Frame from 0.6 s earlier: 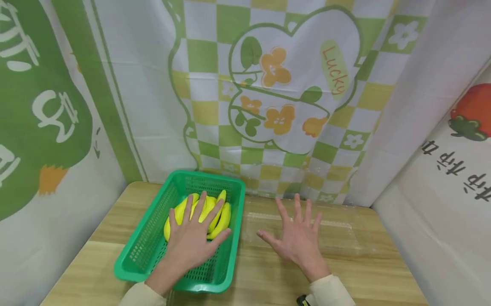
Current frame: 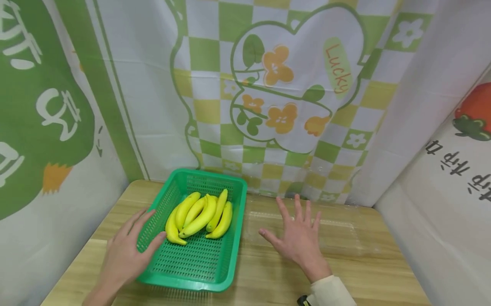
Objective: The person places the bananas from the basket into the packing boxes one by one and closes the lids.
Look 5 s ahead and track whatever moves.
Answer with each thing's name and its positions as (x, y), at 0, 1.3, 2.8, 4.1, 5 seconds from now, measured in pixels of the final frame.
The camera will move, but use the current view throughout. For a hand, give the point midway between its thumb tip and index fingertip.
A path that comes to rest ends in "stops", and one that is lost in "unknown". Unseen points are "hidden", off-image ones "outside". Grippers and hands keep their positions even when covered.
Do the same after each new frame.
left hand: (158, 219) (147, 226) stops
right hand: (262, 211) (228, 191) (202, 184) (202, 200) (201, 197)

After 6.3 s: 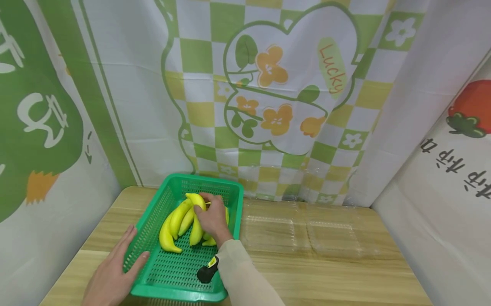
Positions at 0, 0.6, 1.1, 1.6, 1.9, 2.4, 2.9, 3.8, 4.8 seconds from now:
yellow banana: (198, 218) (200, 211) (207, 207) (208, 204) (208, 204) (210, 203) (210, 203) (210, 203) (222, 198)
right hand: (192, 198) (194, 191) (198, 186) (198, 185) (198, 185) (200, 184) (200, 185) (200, 185) (214, 179)

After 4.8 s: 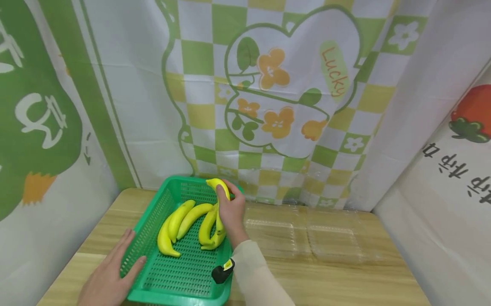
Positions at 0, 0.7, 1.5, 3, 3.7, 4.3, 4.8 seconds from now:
yellow banana: (222, 201) (253, 192) (271, 203) (265, 223) (263, 228) (268, 231) (268, 231)
right hand: (214, 181) (245, 177) (261, 188) (252, 209) (254, 211) (258, 204) (252, 196)

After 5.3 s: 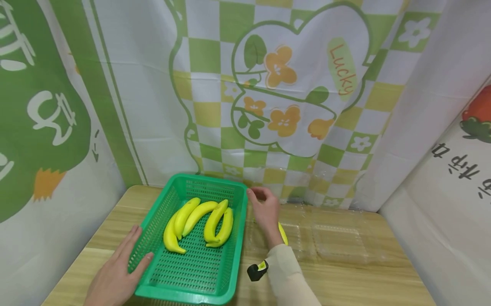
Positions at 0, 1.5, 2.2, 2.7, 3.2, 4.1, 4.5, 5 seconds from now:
yellow banana: (213, 221) (213, 221) (213, 221) (213, 221) (213, 221) (213, 221) (206, 225) (200, 223)
right hand: (243, 188) (209, 194) (207, 195) (207, 195) (207, 195) (204, 201) (201, 207) (198, 211)

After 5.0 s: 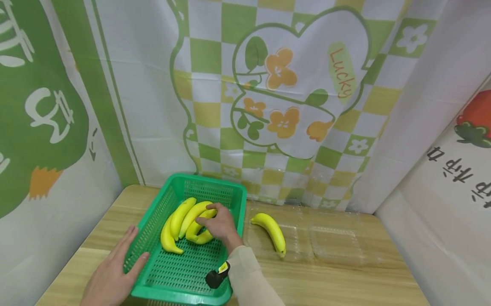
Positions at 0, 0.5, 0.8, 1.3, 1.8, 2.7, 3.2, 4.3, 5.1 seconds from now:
yellow banana: (207, 237) (207, 237) (205, 233) (203, 233) (204, 227) (204, 226) (204, 217) (205, 207) (208, 207)
right hand: (196, 211) (199, 211) (206, 206) (206, 208) (201, 215) (203, 213) (200, 205) (198, 196) (197, 195)

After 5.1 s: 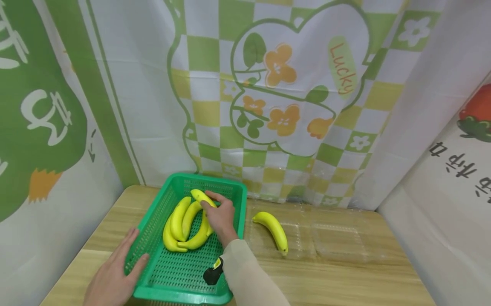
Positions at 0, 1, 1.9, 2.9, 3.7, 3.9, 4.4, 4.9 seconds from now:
yellow banana: (207, 208) (207, 207) (206, 207) (204, 206) (226, 206) (241, 205) (271, 217) (281, 219)
right hand: (198, 195) (197, 194) (196, 194) (196, 193) (218, 193) (234, 192) (262, 204) (269, 209)

